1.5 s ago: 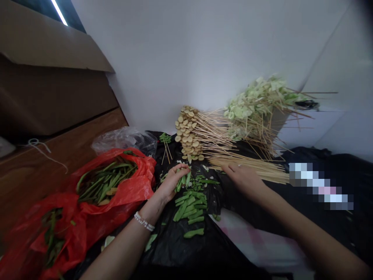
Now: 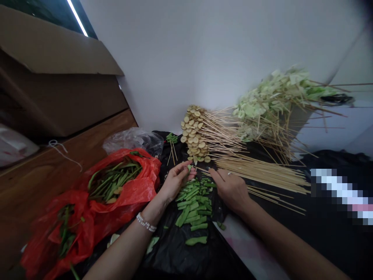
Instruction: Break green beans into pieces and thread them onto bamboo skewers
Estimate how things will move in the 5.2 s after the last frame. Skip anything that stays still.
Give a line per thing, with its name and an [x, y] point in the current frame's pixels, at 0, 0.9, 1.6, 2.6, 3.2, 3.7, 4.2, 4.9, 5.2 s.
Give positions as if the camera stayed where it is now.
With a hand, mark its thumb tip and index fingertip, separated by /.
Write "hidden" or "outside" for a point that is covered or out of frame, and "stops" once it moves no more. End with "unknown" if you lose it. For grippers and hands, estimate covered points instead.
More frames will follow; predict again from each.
bamboo skewer: [246, 189] [244, 192] [243, 192] [240, 193] [239, 196] [239, 196] [239, 194] [242, 191] [240, 190]
green bean piece: [190, 168] [190, 167] [190, 168] [191, 169] [192, 171] [193, 170] [201, 177] [206, 175] [206, 174]
green bean piece: hidden hidden hidden hidden hidden hidden hidden [191, 186] [187, 172]
left hand: [191, 168]/[192, 162] [191, 170]/[189, 166] [191, 171]/[189, 168] [190, 170]/[188, 167] [193, 173]/[191, 170] [193, 174]/[192, 172] [199, 178]/[200, 177] [195, 188]/[194, 190] [190, 167]/[188, 170]
right hand: [216, 178]/[210, 171] [215, 180]/[207, 174] [215, 181]/[207, 175] [214, 181]/[207, 176] [215, 184]/[207, 181] [215, 185]/[206, 180] [211, 181]/[207, 180] [216, 180]/[209, 176] [215, 179]/[209, 175]

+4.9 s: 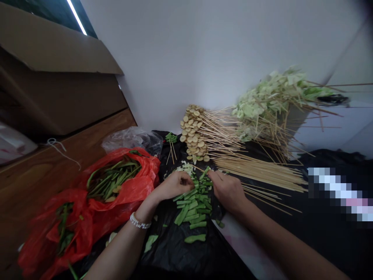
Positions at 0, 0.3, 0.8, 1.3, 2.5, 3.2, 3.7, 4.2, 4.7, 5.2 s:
green bean piece: [190, 185] [186, 171] [187, 167] [187, 168] [188, 167] [191, 170] [194, 170] [196, 172] [198, 174] [202, 169]
left hand: [194, 187]/[193, 189] [189, 166]/[187, 169] [187, 168]/[187, 164] [188, 168]/[187, 165] [188, 167]/[187, 165] [192, 172]/[191, 169] [194, 174]/[194, 173] [196, 175]/[195, 175] [198, 176]/[197, 175] [192, 183]/[195, 181]
right hand: [214, 179]/[208, 175] [213, 177]/[208, 174] [212, 179]/[208, 178] [212, 181]/[206, 177] [211, 180]/[205, 178] [213, 183]/[206, 179] [211, 183]/[204, 179] [209, 183]/[203, 179] [207, 183]/[202, 180] [214, 177]/[208, 172]

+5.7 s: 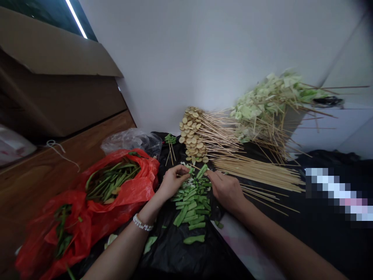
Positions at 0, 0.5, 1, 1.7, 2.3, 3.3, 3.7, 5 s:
green bean piece: [190, 171] [187, 166] [186, 167] [188, 167] [190, 170] [199, 169] [199, 168] [197, 173]
green bean piece: hidden hidden hidden hidden hidden hidden [182, 184] [187, 167]
left hand: [192, 176]/[191, 173] [188, 170]/[186, 165] [186, 169]/[185, 165] [187, 170]/[186, 167] [190, 173]/[189, 170] [194, 175]/[193, 176] [185, 187]/[185, 184] [188, 170]/[186, 166]
right hand: [212, 179]/[206, 173] [212, 182]/[205, 177] [212, 181]/[205, 176] [212, 182]/[205, 179] [211, 184]/[204, 182] [213, 179]/[207, 175] [213, 177]/[208, 176] [212, 182]/[205, 179]

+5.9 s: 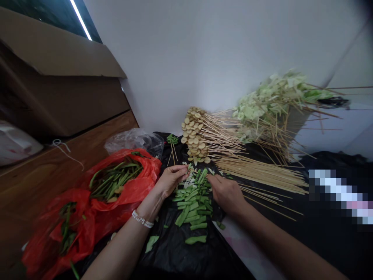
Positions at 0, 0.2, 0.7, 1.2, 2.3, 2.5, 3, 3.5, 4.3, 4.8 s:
green bean piece: [189, 169] [189, 169] [190, 169] [191, 170] [194, 172] stops
green bean piece: hidden hidden hidden hidden hidden hidden hidden [179, 190] [189, 167] [189, 167]
left hand: [189, 170]/[188, 167] [190, 170]/[189, 168] [190, 170]/[190, 169] [191, 172]/[191, 170] [195, 175]/[194, 174] [195, 175]/[194, 174] [194, 176]/[194, 176] [181, 195]/[182, 191] [191, 172]/[188, 167] [189, 169]/[189, 167]

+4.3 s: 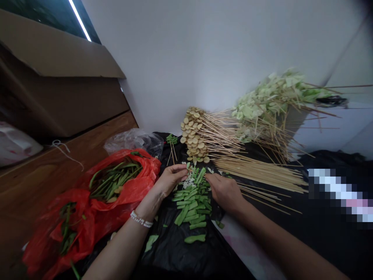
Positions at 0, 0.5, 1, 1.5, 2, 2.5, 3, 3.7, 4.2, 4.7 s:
green bean piece: hidden hidden hidden hidden hidden hidden [181, 191] [187, 167] [187, 167] [190, 168]
left hand: [190, 172]/[187, 167] [188, 169]/[188, 167] [188, 169]/[187, 167] [187, 169]/[187, 167] [191, 173]/[190, 171] [193, 180]/[191, 180] [184, 194]/[184, 191] [187, 169]/[187, 168] [187, 169]/[186, 166] [190, 171]/[188, 168]

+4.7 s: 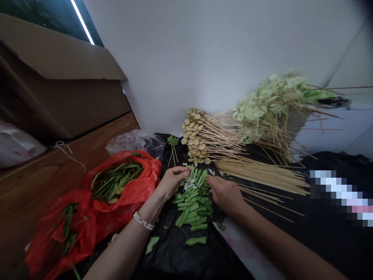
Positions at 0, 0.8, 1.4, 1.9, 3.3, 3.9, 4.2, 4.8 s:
bamboo skewer: [239, 194] [238, 198] [237, 197] [198, 171] [169, 150] [173, 151] stops
green bean piece: [204, 177] [204, 179] [204, 179] [190, 167] [170, 142] stops
green bean piece: [202, 177] [202, 178] [201, 178] [188, 165] [170, 141] stops
green bean piece: [199, 175] [200, 177] [199, 176] [186, 164] [170, 139] stops
green bean piece: [196, 173] [197, 175] [197, 175] [184, 163] [170, 138] stops
green bean piece: [194, 172] [195, 173] [194, 173] [182, 161] [169, 137] stops
green bean piece: [191, 170] [192, 171] [192, 172] [180, 161] [168, 136] stops
left hand: [191, 172]/[189, 169] [193, 175]/[191, 173] [193, 175]/[193, 173] [186, 167]/[185, 167] [164, 160]/[171, 162] [188, 168]/[189, 174] [195, 182]/[191, 186] [192, 189]/[192, 190]
right hand: [211, 183]/[206, 183] [211, 184]/[207, 188] [209, 182]/[206, 187] [212, 179]/[210, 182] [173, 156]/[172, 161] [207, 164]/[204, 167] [220, 177]/[218, 180] [220, 176]/[218, 175]

